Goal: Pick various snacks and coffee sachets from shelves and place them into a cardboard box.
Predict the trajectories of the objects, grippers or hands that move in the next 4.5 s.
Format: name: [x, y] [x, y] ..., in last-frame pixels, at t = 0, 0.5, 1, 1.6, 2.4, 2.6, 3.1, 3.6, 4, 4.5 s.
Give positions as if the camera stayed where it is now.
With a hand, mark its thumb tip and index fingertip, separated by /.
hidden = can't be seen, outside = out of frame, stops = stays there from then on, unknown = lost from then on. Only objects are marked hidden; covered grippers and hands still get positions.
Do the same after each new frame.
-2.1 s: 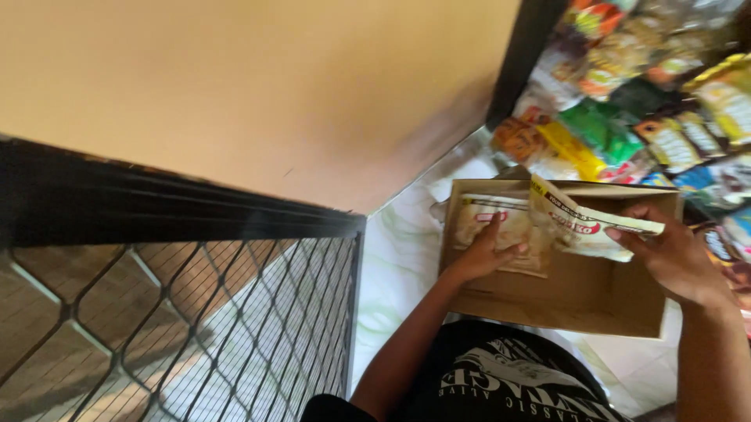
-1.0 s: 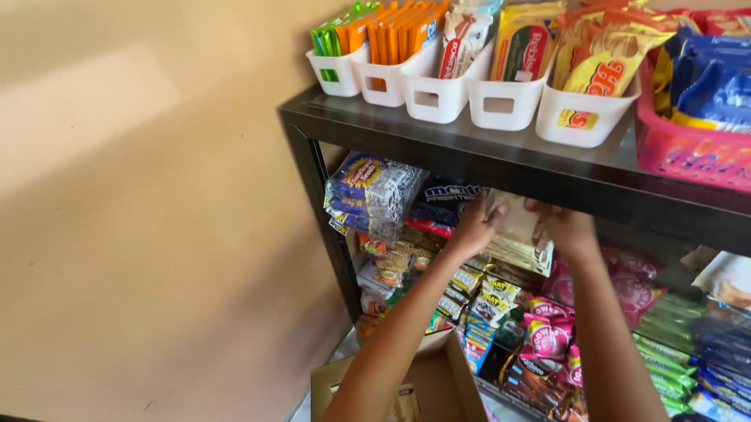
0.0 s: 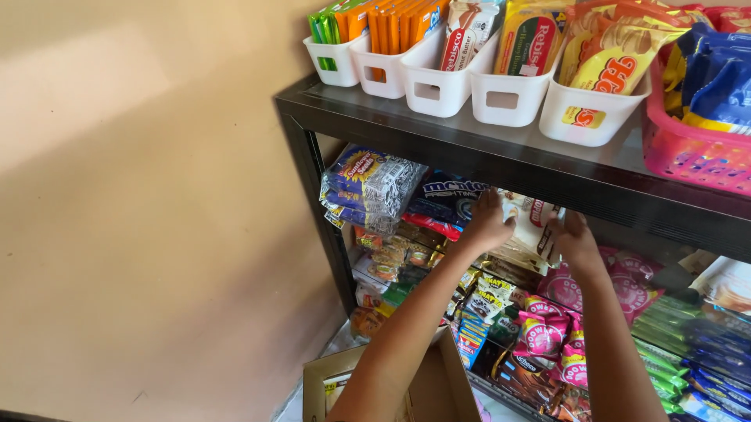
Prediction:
cream Kopiko coffee sachet: [528, 226] [534, 230] hidden hidden [527, 209] stops
cream Kopiko coffee sachet: [350, 393] [350, 393] [350, 393] [381, 386] [533, 314] [632, 259] [579, 240] hidden hidden hidden
cream Kopiko coffee sachet: hidden hidden hidden [375, 391] [375, 391] [375, 391] [375, 391] [375, 391] [400, 394] [415, 352]
left hand: [514, 217]/[491, 186] [513, 232]/[488, 196] [412, 405]/[414, 382] [384, 410]/[378, 390] [521, 331]/[511, 293] [562, 321]/[546, 267] [568, 302]/[554, 259] [450, 378]/[452, 353] outside [415, 406]/[413, 386]
right hand: [547, 218]/[558, 198] [556, 218]/[577, 196] [410, 372]/[398, 364] [409, 381]/[425, 354] [572, 325]/[611, 284] [663, 272]/[654, 244] [583, 252]/[590, 225] [447, 308]/[439, 297] [414, 390]/[407, 353] [438, 352]/[445, 334]

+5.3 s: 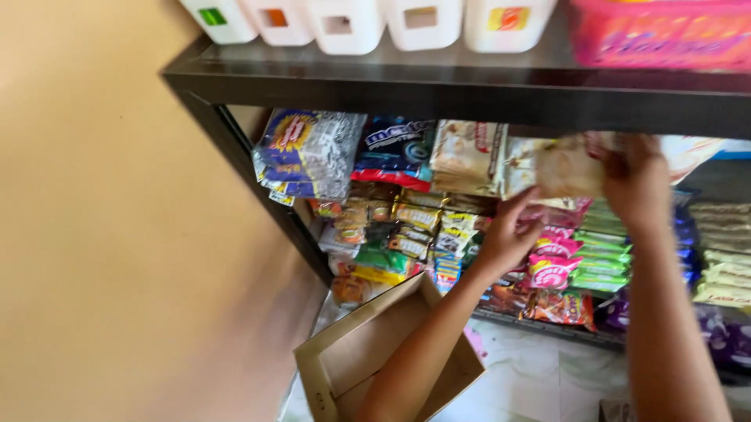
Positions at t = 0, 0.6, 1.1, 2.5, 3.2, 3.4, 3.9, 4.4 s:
open cardboard box: [387, 354] [387, 354] [387, 354] [388, 331] [380, 313] [356, 352] stops
cream Kopiko coffee sachet: [577, 166] [534, 150] [551, 173] stops
left hand: [551, 222]/[544, 188] [526, 203]/[502, 169] [412, 324]/[397, 292] [329, 375]/[298, 345] [349, 369]/[323, 339] [382, 334]/[360, 293] [715, 112]/outside outside
right hand: [616, 158]/[619, 138] [532, 181]/[542, 148] [456, 295]/[451, 273] [459, 317]/[443, 291] [447, 313]/[429, 291] [420, 320]/[401, 288] outside outside

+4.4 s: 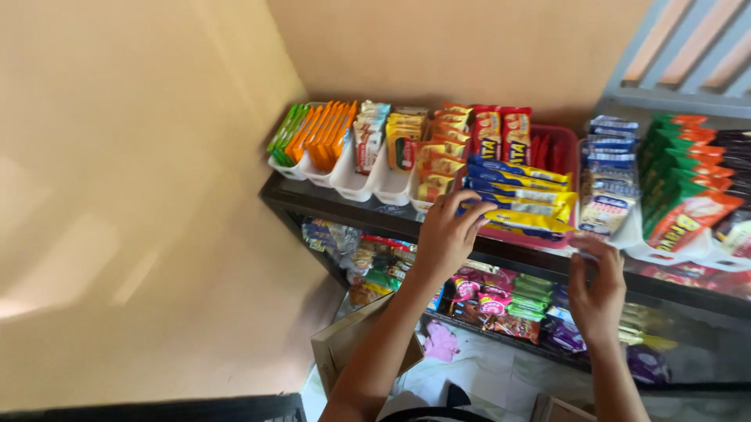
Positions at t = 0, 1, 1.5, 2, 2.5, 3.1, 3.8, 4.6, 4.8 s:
open cardboard box: [364, 348] [364, 348] [364, 348] [381, 309] [385, 325] [435, 348] outside outside outside
yellow and blue Hansel cracker pack: [528, 223] [408, 327] [377, 331] stops
left hand: [484, 222]/[493, 207] [387, 364]/[386, 349] [377, 362]/[371, 348] [374, 365]/[353, 354] [351, 380]/[340, 359] [365, 372]/[353, 348] outside/[451, 418] outside outside
right hand: [572, 260]/[573, 249] [415, 327]/[414, 320] [399, 348]/[397, 342] [438, 319]/[441, 310] [458, 333]/[464, 319] [525, 372]/[531, 358] outside outside outside

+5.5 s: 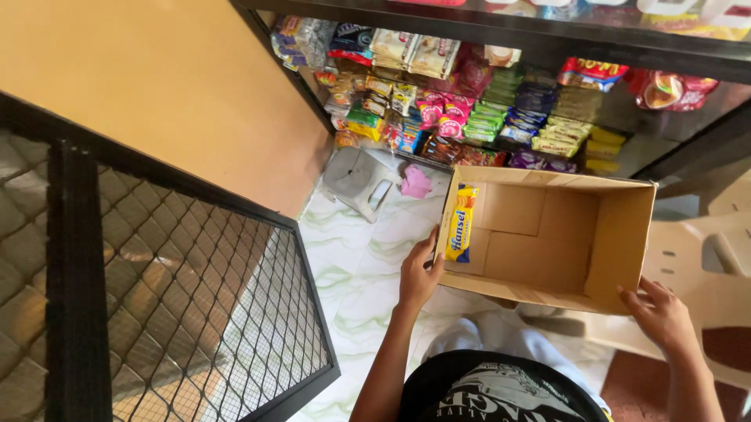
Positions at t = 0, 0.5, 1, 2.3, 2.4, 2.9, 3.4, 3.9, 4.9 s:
open cardboard box: [543, 239] [519, 217] [498, 210] [454, 137] [451, 139] [439, 125] [393, 149] [398, 174] [372, 153]
yellow and blue Hansel cracker pack: hidden hidden hidden outside outside [407, 152] [376, 184] stops
left hand: [443, 254]/[435, 225] [416, 249]/[405, 221] [406, 229]/[391, 206] [347, 141]/[341, 120] [346, 134]/[339, 115] [336, 140]/[327, 122] [319, 188]/[304, 180] [340, 208]/[325, 204] [349, 160]/[333, 152]
right hand: [621, 290]/[630, 279] [599, 257]/[608, 243] [579, 237]/[588, 221] outside outside [408, 145]/[409, 143] [400, 111]/[405, 76] [416, 148]/[416, 137] [371, 138]/[360, 118]

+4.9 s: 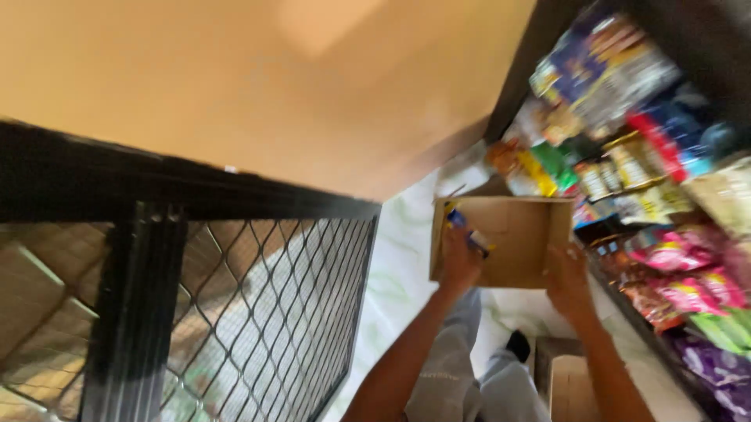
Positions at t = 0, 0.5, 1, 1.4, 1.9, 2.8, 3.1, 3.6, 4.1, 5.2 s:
open cardboard box: [502, 241] [482, 240] stops
yellow and blue Hansel cracker pack: [468, 232] [468, 232] [468, 232] [468, 232] [468, 232] [465, 223] [481, 214] [482, 215] [475, 214] [463, 206]
yellow and blue Hansel cracker pack: hidden outside outside outside [496, 287] [438, 224] [442, 223] [448, 220] [442, 231] [442, 231]
left hand: [476, 251]/[466, 226] outside outside outside [465, 272]/[441, 230] [466, 277]/[460, 247] [465, 271]/[460, 253] [474, 262]/[470, 243] [488, 267]/[491, 252] [475, 257]/[472, 239]
right hand: [536, 278]/[548, 243] outside outside outside [519, 294]/[523, 273] [474, 247]/[464, 233] [477, 249]/[473, 229] [481, 230]/[486, 237] [487, 238]/[488, 234] [481, 240]/[482, 223]

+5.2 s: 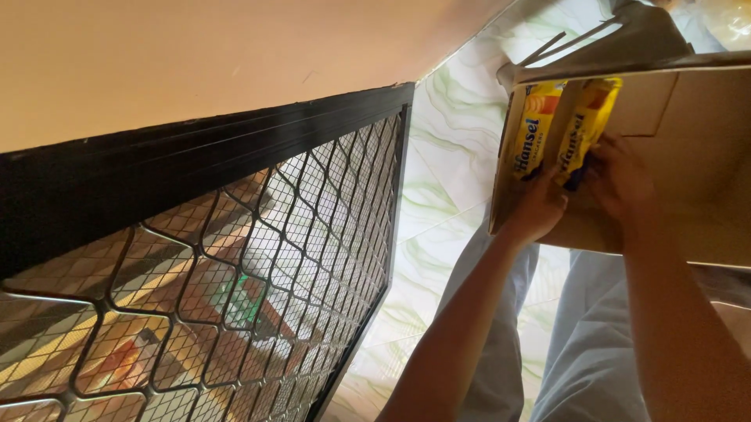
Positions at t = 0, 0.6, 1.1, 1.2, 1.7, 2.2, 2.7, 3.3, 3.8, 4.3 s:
yellow and blue Hansel cracker pack: [587, 131] [640, 355] stops
yellow and blue Hansel cracker pack: hidden hidden hidden hidden hidden hidden outside [551, 199] [541, 181] [541, 181]
left hand: [564, 194]/[561, 164] [548, 209]/[545, 180] outside unknown
right hand: [582, 169]/[590, 140] [571, 201]/[573, 177] unknown

